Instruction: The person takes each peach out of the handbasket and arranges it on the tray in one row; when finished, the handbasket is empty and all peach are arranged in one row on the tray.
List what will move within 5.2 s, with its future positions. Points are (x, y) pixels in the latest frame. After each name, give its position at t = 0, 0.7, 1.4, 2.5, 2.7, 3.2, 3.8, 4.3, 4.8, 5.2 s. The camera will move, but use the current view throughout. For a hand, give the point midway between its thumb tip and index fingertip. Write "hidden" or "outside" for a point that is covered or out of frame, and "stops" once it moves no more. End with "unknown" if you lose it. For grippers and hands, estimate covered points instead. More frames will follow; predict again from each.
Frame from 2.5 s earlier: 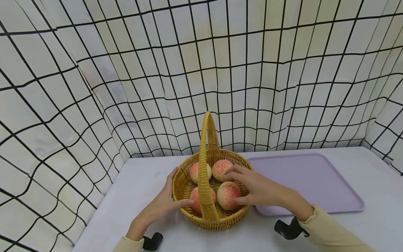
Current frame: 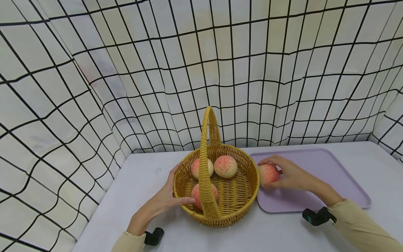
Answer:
reddish peach: (204, 195) (204, 195) (204, 195) (204, 197) (203, 197) (210, 189) (256, 159) (298, 160) (292, 170) (290, 170)
right hand: (253, 175) (252, 173) (235, 165) (189, 195) (188, 196) (194, 192) (242, 159) (283, 159) (277, 166) (275, 166)

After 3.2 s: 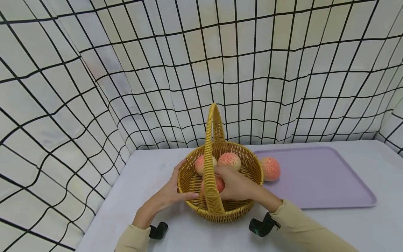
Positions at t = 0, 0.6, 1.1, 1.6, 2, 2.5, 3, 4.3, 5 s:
reddish peach: (213, 185) (260, 156) (302, 158) (296, 168) stops
red-speckled yellow peach: (229, 163) (229, 163) (229, 163) (229, 163) (229, 163) (229, 163) (229, 163) (229, 164) (226, 179)
right hand: (198, 188) (246, 156) (287, 156) (280, 163) (279, 164) (281, 168) (278, 167) (216, 162) (212, 180)

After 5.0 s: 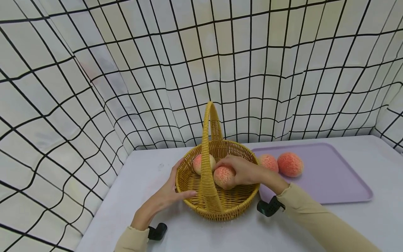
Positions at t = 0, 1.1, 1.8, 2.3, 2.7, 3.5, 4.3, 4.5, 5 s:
red-speckled yellow peach: (225, 177) (308, 151) (317, 163) stops
right hand: (211, 178) (294, 149) (301, 158) (300, 162) (300, 161) (243, 134) (193, 156) (194, 162) (192, 166)

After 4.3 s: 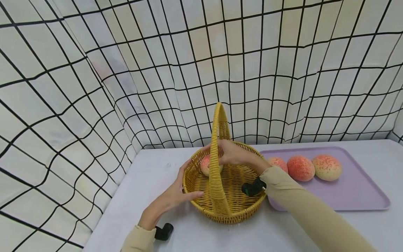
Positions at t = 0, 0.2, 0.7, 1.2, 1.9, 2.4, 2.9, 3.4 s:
pink and pale yellow peach: (211, 165) (211, 166) (211, 167) (215, 167) (296, 161) (360, 150) (357, 167) (355, 167)
right hand: (201, 157) (201, 162) (199, 167) (203, 167) (282, 157) (344, 145) (345, 159) (343, 161)

